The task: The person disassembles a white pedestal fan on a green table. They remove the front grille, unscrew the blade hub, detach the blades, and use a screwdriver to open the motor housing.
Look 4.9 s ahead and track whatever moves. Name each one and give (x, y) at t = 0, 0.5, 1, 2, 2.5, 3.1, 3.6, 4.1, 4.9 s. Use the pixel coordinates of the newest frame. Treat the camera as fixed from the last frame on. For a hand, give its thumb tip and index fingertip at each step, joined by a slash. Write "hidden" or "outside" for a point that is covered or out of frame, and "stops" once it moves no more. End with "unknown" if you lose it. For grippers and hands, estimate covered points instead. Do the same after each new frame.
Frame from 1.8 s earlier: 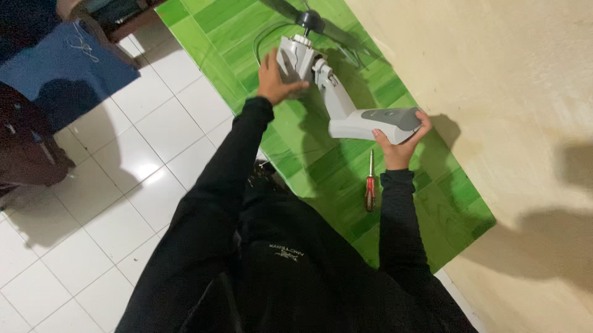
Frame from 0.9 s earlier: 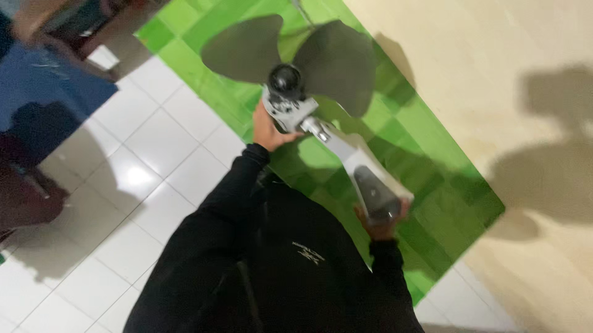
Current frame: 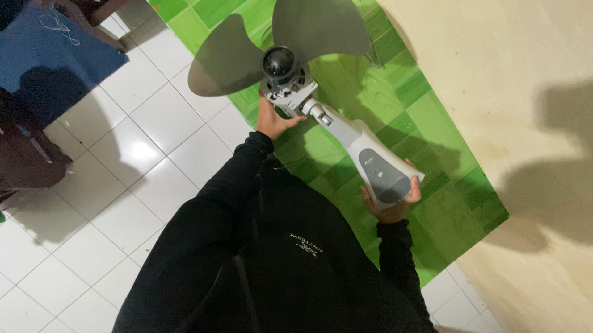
white fan body with motor housing: (335, 125) (334, 121) (337, 125) (342, 119) (342, 112) (341, 116) (342, 116) (352, 123) (373, 150)
gray translucent fan blades: (282, 59) (297, 43) (301, 45) (302, 42) (300, 37) (301, 40) (305, 40) (316, 47) (330, 83)
black round hub cap: (279, 61) (298, 39) (302, 41) (302, 35) (299, 30) (300, 32) (305, 33) (316, 40) (329, 85)
red flag-patterned screwdriver: hidden hidden hidden (391, 190) (403, 188) (442, 204) (419, 172) (427, 185) (414, 225)
left hand: (306, 119)/(278, 78) (306, 111)/(267, 69) (306, 113)/(276, 64) (297, 103)/(280, 72) (297, 100)/(278, 69) (296, 101)/(278, 70) (293, 97)/(279, 67) (298, 84)/(302, 69) (309, 137)/(322, 102)
right hand: (375, 184)/(410, 189) (373, 177)/(424, 160) (366, 181)/(417, 169) (388, 186)/(412, 185) (401, 187)/(399, 186) (457, 193)/(452, 185) (430, 160)/(426, 148) (432, 180)/(429, 160) (441, 222)/(430, 200)

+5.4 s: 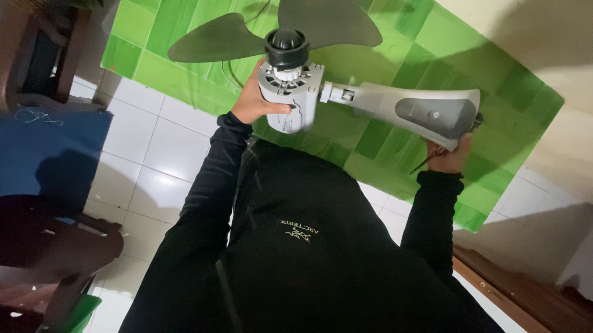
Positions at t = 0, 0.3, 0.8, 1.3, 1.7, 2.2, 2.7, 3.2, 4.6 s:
white fan body with motor housing: (359, 96) (361, 93) (356, 97) (365, 95) (370, 92) (374, 106) (391, 102) (410, 95) (316, 110)
gray translucent fan blades: (287, 43) (295, 34) (327, 42) (409, 47) (433, 47) (430, 49) (455, 32) hidden (349, 72)
black round hub cap: (286, 40) (295, 27) (334, 41) (418, 40) (440, 34) (437, 36) hidden hidden (347, 62)
red flag-patterned screwdriver: (443, 150) (447, 138) (423, 142) (391, 134) (393, 123) (392, 127) hidden hidden (363, 118)
left hand: (289, 112)/(280, 59) (303, 99)/(281, 56) (331, 118)/(284, 53) (370, 117)/(350, 31) (355, 89)/(366, 31) (358, 91)/(367, 59) (375, 97)/(364, 49) (402, 97)/(376, 46) (320, 140)/(297, 68)
right hand: (474, 133)/(455, 116) (481, 122)/(457, 116) (437, 124)/(428, 123) (394, 125)/(405, 103) (393, 108)/(391, 106) (395, 106)/(388, 99) (375, 101)/(374, 91) (385, 100)/(384, 91) (346, 118)/(353, 118)

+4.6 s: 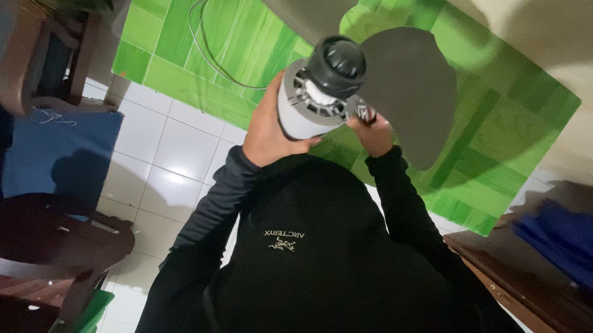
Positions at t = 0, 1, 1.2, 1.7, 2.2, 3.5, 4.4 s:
white fan body with motor housing: (315, 109) (280, 78) (276, 77) (279, 78) (278, 87) (305, 121) (311, 130)
gray translucent fan blades: (347, 68) (206, 20) (203, 19) (203, 17) (209, 28) (255, 61) (270, 69)
black round hub cap: (345, 58) (204, 9) (200, 8) (200, 6) (205, 16) (256, 64) (271, 73)
red flag-patterned screwdriver: (365, 114) (310, 88) (304, 80) (305, 64) (300, 78) (351, 128) (401, 86)
left hand: (318, 142)/(291, 69) (204, 85)/(210, 69) (206, 80)/(209, 69) (206, 80)/(210, 67) (219, 71)/(202, 60) (257, 123)/(238, 67) (260, 132)/(247, 76)
right hand: (348, 115)/(355, 114) (303, 103)/(314, 85) (295, 98)/(310, 80) (298, 88)/(315, 72) (290, 95)/(308, 86) (333, 134)/(338, 121) (387, 81)/(401, 74)

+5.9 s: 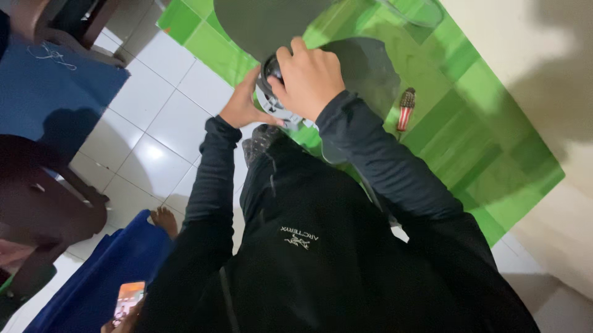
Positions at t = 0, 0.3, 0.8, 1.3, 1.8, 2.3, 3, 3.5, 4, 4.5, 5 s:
white fan body with motor housing: (315, 132) (321, 137) (317, 129) (310, 132) (321, 127) (323, 129) (324, 129) stops
gray translucent fan blades: (310, 51) (300, 61) (291, 69) (283, 70) (282, 69) (286, 72) stops
black round hub cap: (280, 68) (276, 71) (266, 75) (260, 80) (271, 69) (277, 72) (277, 71) (277, 72) (279, 69) (277, 71) (282, 68)
left hand: (281, 125)/(261, 63) (283, 134)/(238, 56) (295, 95)/(261, 60) (297, 94)/(268, 59) (299, 92)/(271, 53) (306, 97)/(272, 55) stops
right hand: (273, 82)/(287, 62) (273, 85)/(287, 61) (271, 89)/(281, 62) (271, 84)/(271, 77) (277, 79)/(284, 58) (291, 85)/(278, 61) (279, 85)/(283, 60) (278, 71)/(288, 63) (288, 70)/(290, 55) (281, 89)/(280, 59) (285, 69)/(294, 60)

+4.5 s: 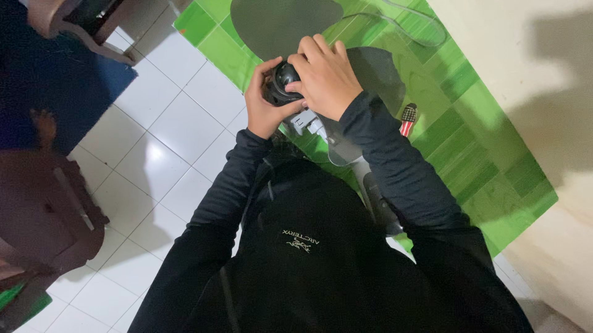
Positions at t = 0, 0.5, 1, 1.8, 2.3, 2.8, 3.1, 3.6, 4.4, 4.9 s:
white fan body with motor housing: (326, 139) (329, 140) (328, 140) (326, 143) (328, 143) (329, 141) (328, 140) (326, 143) (341, 137) (344, 131)
gray translucent fan blades: (296, 76) (299, 76) (299, 80) (305, 86) (307, 81) (306, 81) (304, 82) (313, 84) (408, 43) (508, 78)
black round hub cap: (290, 77) (295, 76) (290, 82) (376, 45) (459, 65) (455, 66) (450, 64) (450, 48) stops
left hand: (308, 101)/(279, 60) (311, 103)/(282, 60) (308, 104)/(283, 61) (310, 108)/(283, 62) (303, 107)/(275, 62) (303, 108)/(277, 64) (300, 108)/(275, 67) (301, 107)/(279, 64) (305, 129)/(292, 70) (296, 113)/(291, 75)
right hand: (289, 93)/(292, 64) (296, 74)/(306, 67) (295, 94)/(285, 70) (401, 37)/(371, 33) (450, 58)/(468, 51) (443, 66)/(466, 54) (441, 66)/(460, 56) (378, 92)/(365, 77) (444, 95)/(443, 66) (511, 125)/(522, 117)

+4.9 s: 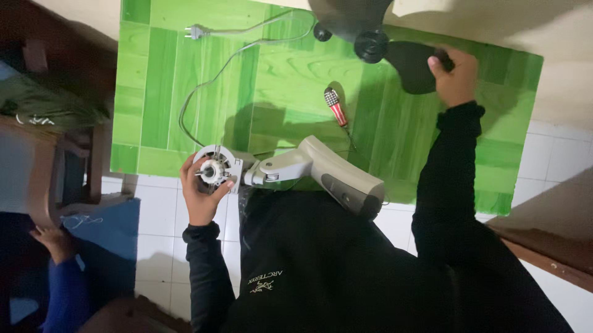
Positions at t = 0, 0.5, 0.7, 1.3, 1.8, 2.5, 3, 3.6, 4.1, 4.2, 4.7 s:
white fan body with motor housing: (283, 168) (281, 170) (284, 170) (281, 168) (274, 171) (283, 166) (292, 176) (285, 180) (269, 190) (266, 191) (257, 187)
gray translucent fan blades: (372, 43) (365, 26) (361, 27) (341, 46) stops
red flag-patterned screwdriver: (338, 113) (338, 113) (338, 113) (338, 113) (338, 113) (349, 114) (330, 107) (232, 167) (220, 182) (219, 182) (242, 175)
left hand: (232, 182)/(208, 159) (231, 184)/(207, 160) (232, 184)/(208, 160) (224, 173)/(205, 152) (227, 184)/(179, 153) (238, 193)/(207, 145) (252, 200)/(226, 147) (238, 201)/(216, 145) (229, 189)/(212, 151) (227, 186)/(212, 151) (240, 189)/(219, 155)
right hand: (432, 60)/(436, 47) (413, 29)/(409, 17) (411, 24)/(414, 10) (389, 48)/(399, 32) (337, 104)/(364, 100) (353, 101)/(353, 99) (349, 97)/(354, 84) (266, 156)/(270, 135) (251, 175)/(258, 154) (251, 175)/(257, 155) (266, 170)/(276, 148)

